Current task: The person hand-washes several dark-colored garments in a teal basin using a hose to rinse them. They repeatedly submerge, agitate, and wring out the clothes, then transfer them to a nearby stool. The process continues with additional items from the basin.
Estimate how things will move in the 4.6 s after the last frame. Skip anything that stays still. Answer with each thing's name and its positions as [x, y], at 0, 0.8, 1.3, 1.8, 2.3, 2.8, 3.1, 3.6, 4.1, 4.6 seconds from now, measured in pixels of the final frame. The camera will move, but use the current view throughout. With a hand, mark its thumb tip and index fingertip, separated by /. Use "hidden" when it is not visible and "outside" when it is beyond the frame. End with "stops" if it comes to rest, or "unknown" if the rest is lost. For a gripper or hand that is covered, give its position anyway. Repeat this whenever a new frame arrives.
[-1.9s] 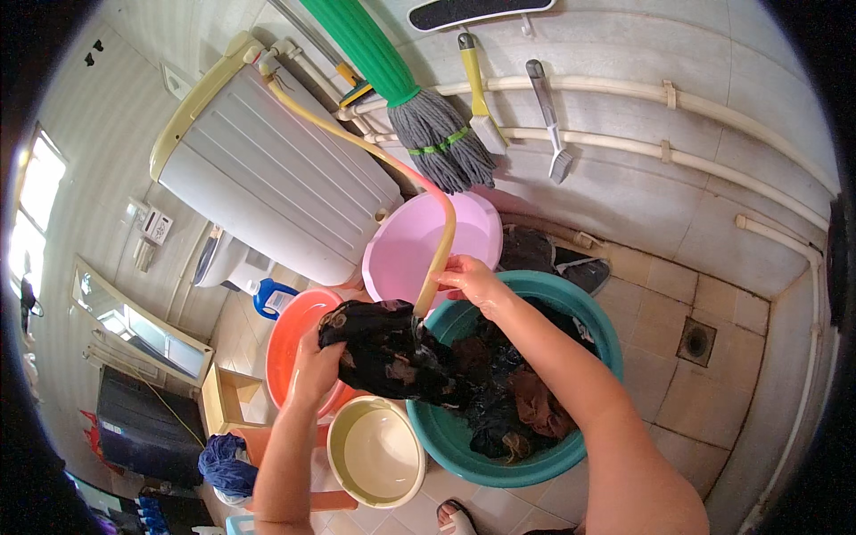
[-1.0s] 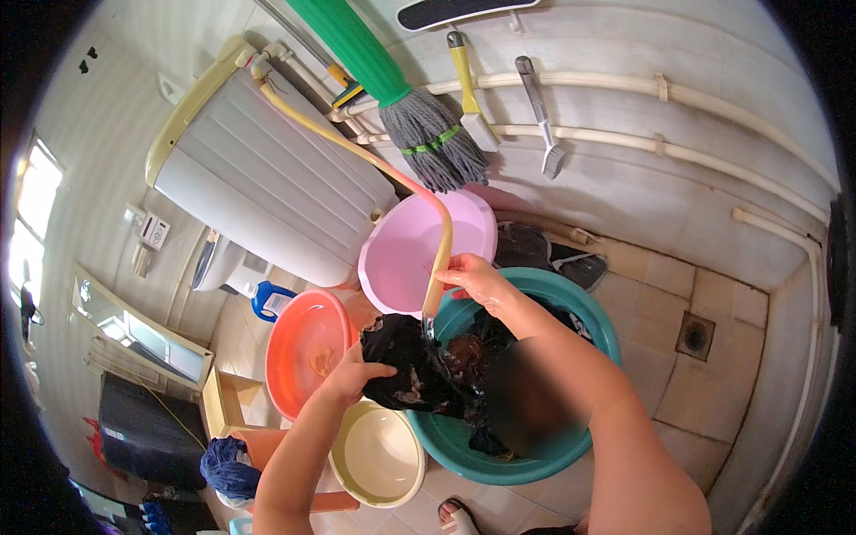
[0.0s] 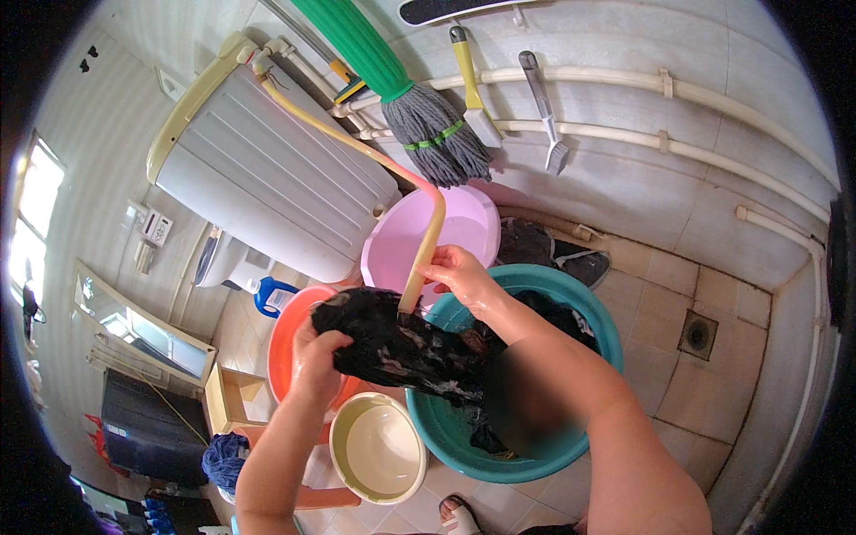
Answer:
yellow and pink rubber hose: [405, 174] [401, 177] [405, 170] [395, 175] [400, 183] [398, 197] [411, 193] [401, 194] stops
black floral garment: [399, 344] [340, 318] [381, 355] [375, 358] [337, 358] [336, 355] [344, 360] [354, 365] [331, 366] [341, 361]
left hand: [346, 340]/[346, 305] [278, 310]/[269, 273] [321, 340]/[330, 329] [274, 334]/[290, 318] [230, 320]/[276, 283] [224, 319]/[268, 286] [243, 332]/[292, 297] [252, 340]/[290, 307] [225, 345]/[275, 308] [281, 369]/[289, 352]
right hand: [417, 266]/[423, 259] [409, 279]/[414, 271] [419, 259]/[421, 255] [404, 258]/[402, 259] [424, 294]/[426, 291] [478, 307]/[480, 311] [479, 341]/[476, 338] [484, 352]/[483, 354] [441, 381]/[432, 338] [384, 351]/[384, 315]

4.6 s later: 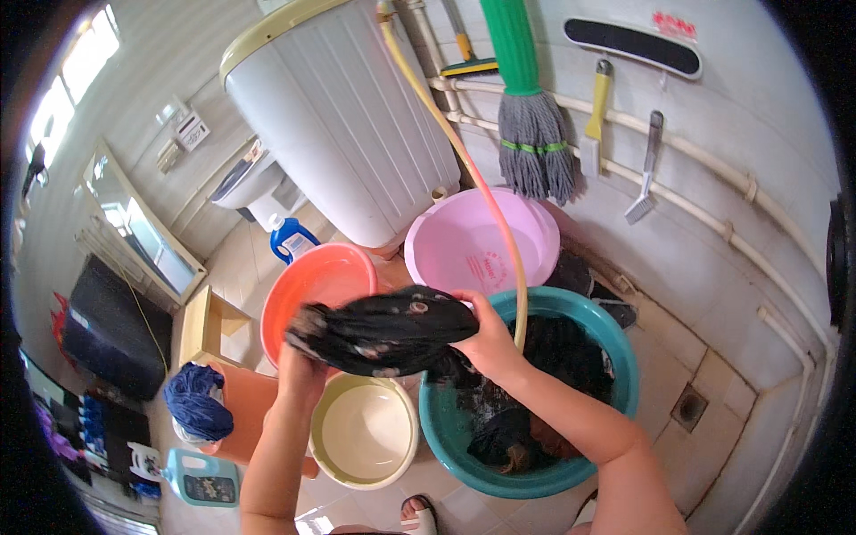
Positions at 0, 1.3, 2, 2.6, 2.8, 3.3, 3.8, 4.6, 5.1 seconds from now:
black floral garment: [384, 332] [461, 353] [532, 448] [479, 373] [453, 409] [449, 452] [427, 431] [364, 427] [364, 427]
left hand: [308, 321]/[321, 305] [441, 352]/[455, 334] [479, 455]/[499, 415] [444, 361]/[450, 349] [432, 373]/[450, 371] [450, 408]/[460, 404] [408, 397]/[423, 393] [413, 398]/[414, 387] [473, 436]/[478, 420]
right hand: [439, 335]/[449, 298] [475, 349]/[486, 344] [479, 402]/[481, 413] [493, 359]/[489, 366] [468, 343]/[466, 342] [427, 365]/[429, 372] [426, 355]/[431, 343] [512, 455]/[507, 434] [498, 444]/[510, 425]

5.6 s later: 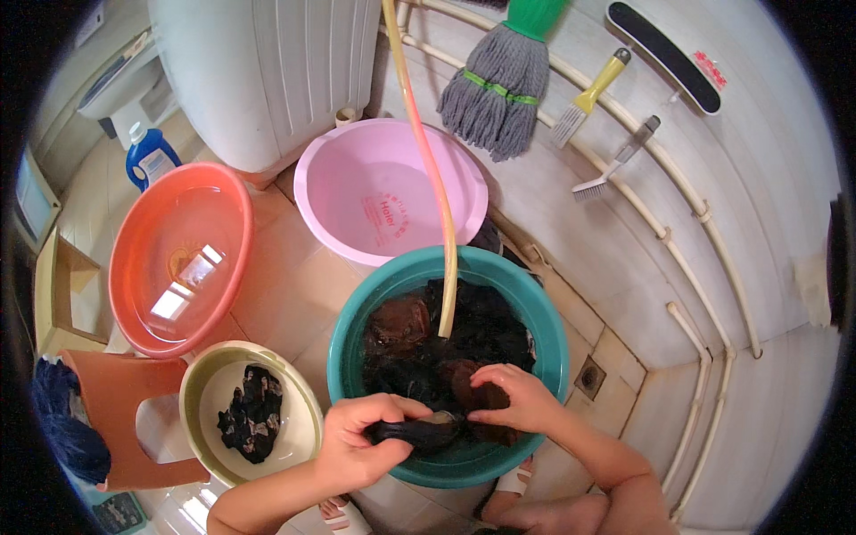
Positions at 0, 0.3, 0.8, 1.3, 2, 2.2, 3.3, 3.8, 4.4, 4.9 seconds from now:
brown garment: [476, 388] [485, 391] [479, 382] [490, 385] [499, 392] [414, 337] stops
black garment with grey lining: hidden hidden hidden [398, 397] [436, 403] [432, 407] [429, 409] [440, 388] [458, 400] [456, 443]
olive and black garment: [421, 429] [424, 438] [414, 380] hidden hidden hidden [408, 445] [408, 445] hidden hidden
left hand: [409, 441]/[404, 434] [392, 436]/[375, 426] [419, 402]/[409, 377] [433, 433]/[422, 366] [422, 397]/[424, 391] [407, 350]/[408, 326] [411, 378]/[399, 374] [417, 346]/[399, 330] [429, 461]/[440, 445] [454, 385]/[440, 373]
right hand: [480, 416]/[480, 393] [530, 376]/[526, 373] [480, 398]/[474, 358] [445, 416]/[450, 355] [457, 395]/[442, 387] [484, 332]/[478, 315] [465, 361]/[450, 351] [485, 414]/[475, 416] [453, 358]/[456, 331] [452, 437]/[450, 419]

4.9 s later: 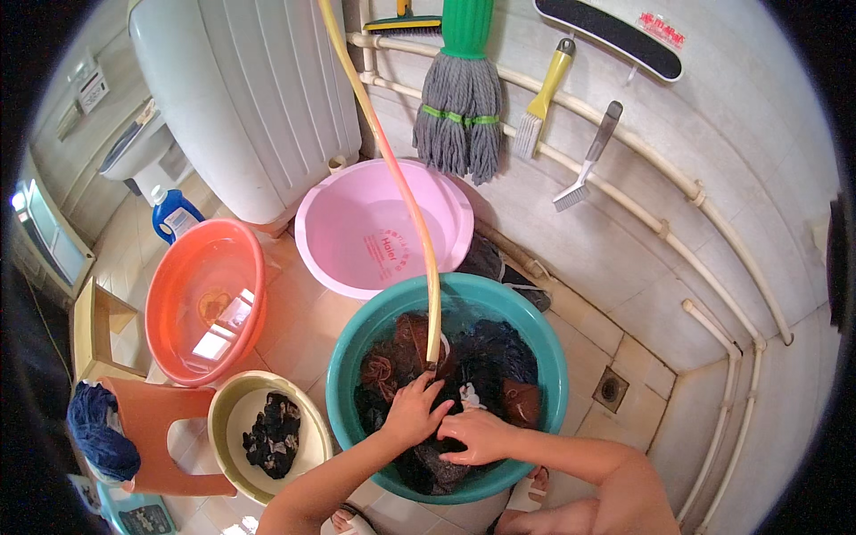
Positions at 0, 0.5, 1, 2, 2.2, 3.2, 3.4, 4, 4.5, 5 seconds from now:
brown garment: [401, 354] [401, 354] [396, 359] [411, 382] [419, 386] [576, 285] [402, 321] [451, 349] [463, 350] [521, 378]
black garment with grey lining: [441, 459] [447, 435] [431, 440] stops
left hand: [448, 405]/[436, 394] [418, 435]/[400, 433] [434, 410]/[416, 366] [411, 403]/[397, 408] [413, 393]/[405, 408] unknown
right hand: [445, 454]/[445, 437] [485, 378]/[494, 370] [453, 410]/[450, 371] [479, 398]/[466, 374] [473, 397]/[463, 368] [421, 383]/[418, 356] [457, 350]/[454, 337] [467, 303]/[456, 257] [574, 319]/[553, 307] [555, 354]/[528, 335]

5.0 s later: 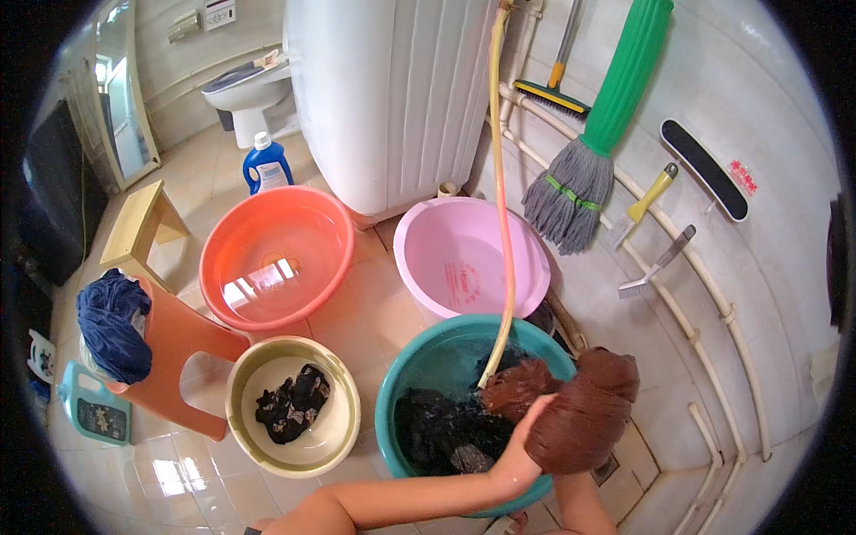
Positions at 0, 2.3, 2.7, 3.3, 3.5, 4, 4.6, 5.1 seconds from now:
black floral garment: [292, 404] [277, 441] [245, 524] [232, 525] stops
cream plastic basin: [293, 407] [259, 446] [230, 529] [208, 515] stops
brown garment: [578, 408] hidden hidden [405, 350] [371, 342] [121, 231] [113, 303] [103, 307]
left hand: [563, 429]/[558, 396] [288, 388]/[285, 389] [246, 482]/[236, 482] [333, 358]/[368, 356] [301, 340]/[326, 342] [37, 248]/[64, 226] [67, 320]/[51, 325] [235, 300]/[226, 270]

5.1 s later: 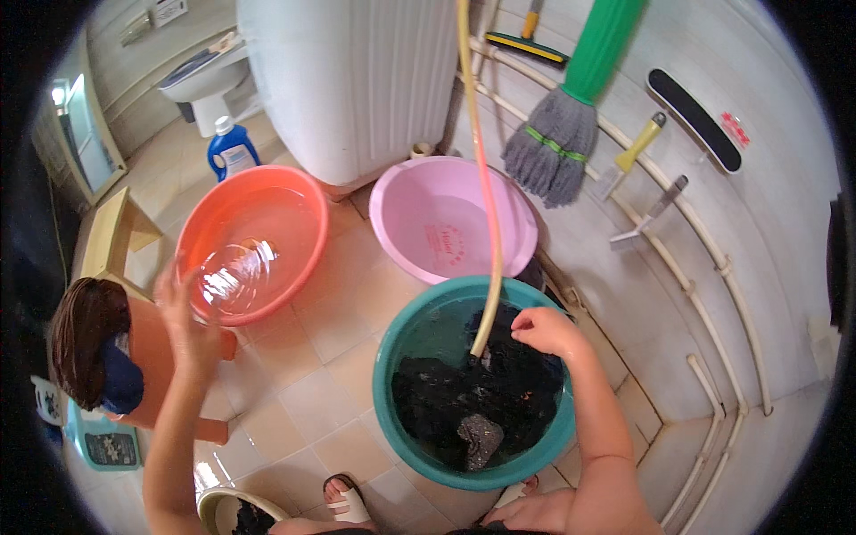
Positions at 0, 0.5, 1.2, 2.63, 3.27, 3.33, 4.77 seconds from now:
black garment with grey lining: [468, 415] [479, 418] [466, 406] [437, 364] [448, 369] [449, 368] [412, 324]
olive and black garment: hidden hidden hidden [425, 429] [424, 418] [424, 418] [492, 329]
dark navy garment: [515, 348] [507, 338] [555, 361] [525, 346] [525, 346] [525, 346] hidden
left hand: [212, 298]/[198, 269] [477, 445]/[473, 391] [421, 399]/[431, 385] [388, 329]/[397, 313] [414, 341]/[415, 323] [415, 345]/[416, 326] [397, 301]/[417, 286]
right hand: [515, 337]/[517, 329] [502, 382]/[506, 336] [583, 329]/[575, 320] [533, 399]/[512, 381] [428, 426]/[435, 413] [431, 423]/[437, 412] [535, 314]/[506, 301]

